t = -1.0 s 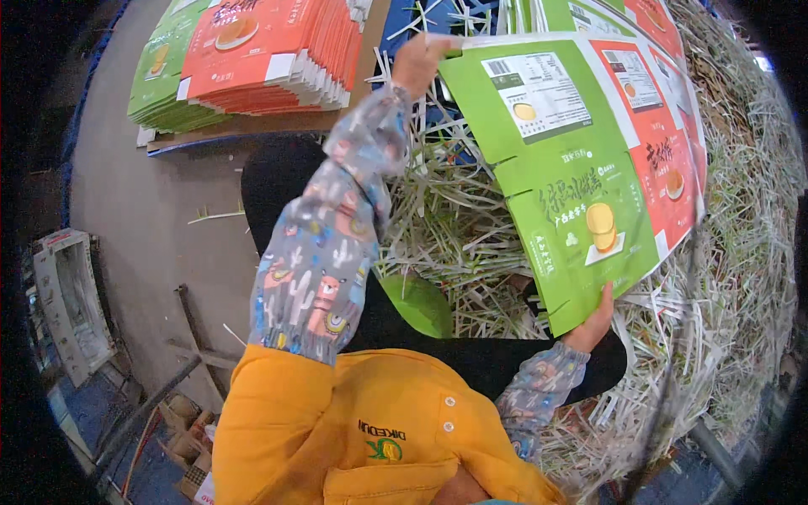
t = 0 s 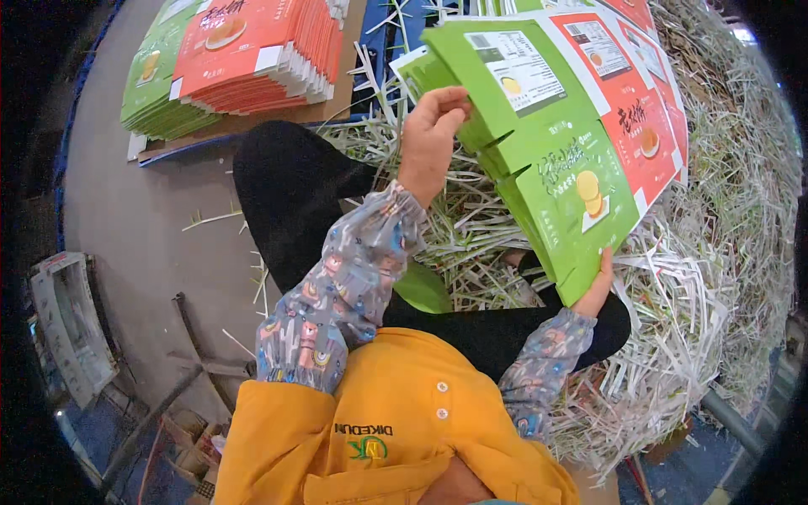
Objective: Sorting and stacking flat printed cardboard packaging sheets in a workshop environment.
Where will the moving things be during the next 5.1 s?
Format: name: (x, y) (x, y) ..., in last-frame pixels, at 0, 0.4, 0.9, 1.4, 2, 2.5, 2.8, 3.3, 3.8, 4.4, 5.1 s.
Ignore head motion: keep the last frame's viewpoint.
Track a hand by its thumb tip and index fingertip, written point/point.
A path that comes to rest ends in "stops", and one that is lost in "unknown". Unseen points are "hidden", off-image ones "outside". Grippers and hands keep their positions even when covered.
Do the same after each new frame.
bundle of green cardboard box sheets: (545, 141) (539, 144) (547, 137) (547, 136) (533, 142) (536, 143) (535, 143) (534, 142) (534, 142) (528, 145) (522, 141)
left hand: (460, 111)/(464, 96) (472, 134)/(463, 119) (468, 128)/(467, 110) (494, 142)/(482, 105) (474, 156)/(469, 149) (487, 166)/(489, 160) (485, 170)/(483, 162) (478, 157)/(471, 151) (470, 151)/(475, 153) (463, 152)/(468, 152) (420, 204)/(421, 206)

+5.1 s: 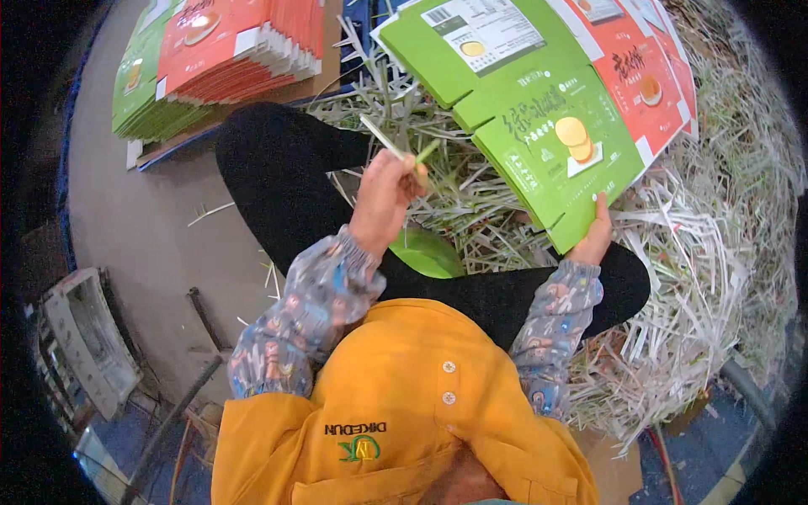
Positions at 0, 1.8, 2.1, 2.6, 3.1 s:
bundle of green cardboard box sheets: (515, 96) (478, 28) (469, 26) (435, 34) (444, 33)
bundle of red cardboard box sheets: (620, 45) (638, 52) (614, 54) (595, 58) (609, 55)
left hand: (409, 163)/(410, 165) (405, 87)/(410, 76) (387, 74)/(392, 66) (338, 93)/(347, 81) (347, 100)/(352, 85)
right hand: (601, 196)/(588, 185) (619, 147)/(619, 138) (611, 146)/(615, 141) (590, 169)/(599, 160) (551, 11)/outside

